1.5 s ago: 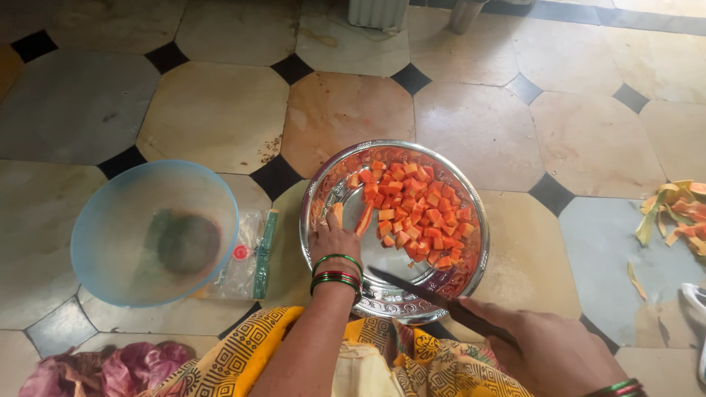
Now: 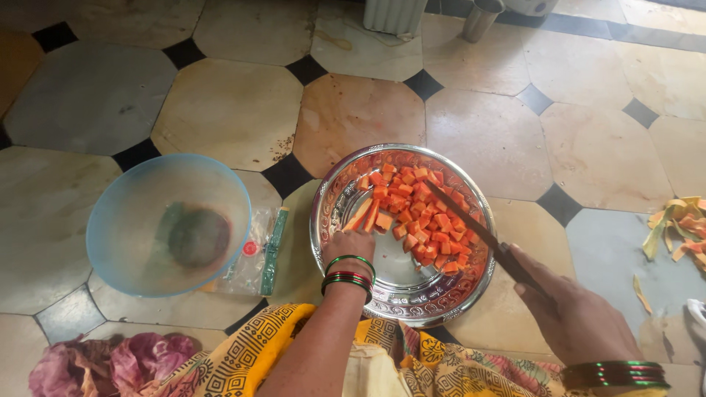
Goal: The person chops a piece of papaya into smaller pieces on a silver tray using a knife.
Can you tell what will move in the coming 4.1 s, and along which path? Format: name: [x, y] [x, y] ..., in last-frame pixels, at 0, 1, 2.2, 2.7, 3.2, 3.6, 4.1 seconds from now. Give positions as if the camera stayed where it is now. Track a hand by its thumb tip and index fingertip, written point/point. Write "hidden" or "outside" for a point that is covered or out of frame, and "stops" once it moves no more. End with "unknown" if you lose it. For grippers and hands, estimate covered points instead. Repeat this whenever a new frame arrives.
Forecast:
black-bladed kitchen knife: [491, 240] [488, 242] [443, 292] [440, 291] [487, 270] [443, 291] [435, 290]
orange papaya strip: [371, 217] [372, 212] [385, 235] stops
left hand: [358, 247]/[356, 243] [361, 242]/[356, 233] [371, 243]/[370, 234] [366, 246]/[362, 238] stops
right hand: [520, 292]/[517, 248] [511, 285]/[509, 243] [469, 347]/[470, 298] [466, 344]/[465, 296] [514, 334]/[519, 312] [468, 349]/[476, 306] [455, 348]/[452, 295]

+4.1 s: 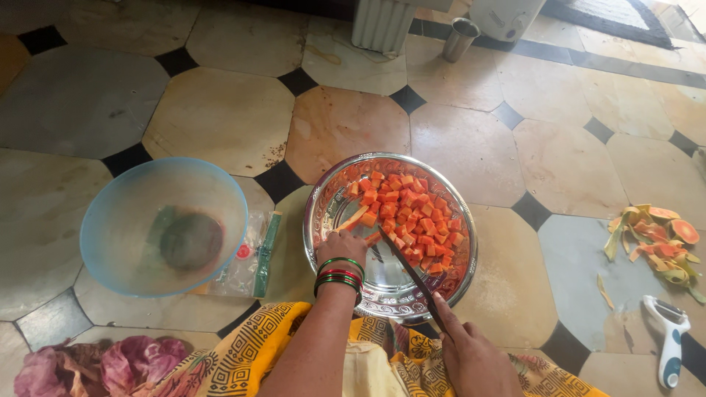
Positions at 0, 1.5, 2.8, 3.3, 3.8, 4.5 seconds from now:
right hand: [441, 341]/[438, 291] [437, 339]/[435, 289] [432, 343]/[429, 296] [433, 349]/[432, 304] [439, 361]/[440, 310] [437, 335]/[436, 288]

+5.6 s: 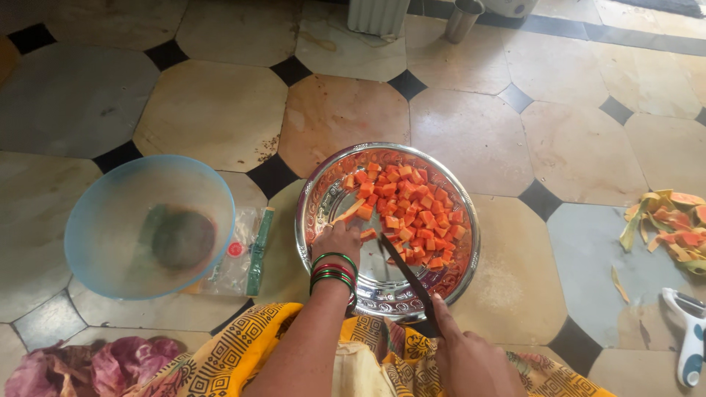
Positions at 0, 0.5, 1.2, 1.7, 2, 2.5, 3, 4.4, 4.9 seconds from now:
black-bladed kitchen knife: [419, 290] [406, 282] [401, 287] [394, 290] [407, 287] [475, 264] [479, 270] [411, 286] [406, 282]
right hand: [439, 345]/[439, 293] [426, 339]/[426, 289] [419, 345]/[419, 298] [417, 342]/[412, 296] [425, 325]/[426, 295] [492, 302]/[497, 274] [491, 306]/[497, 278] [433, 333]/[434, 284] [428, 335]/[427, 286]

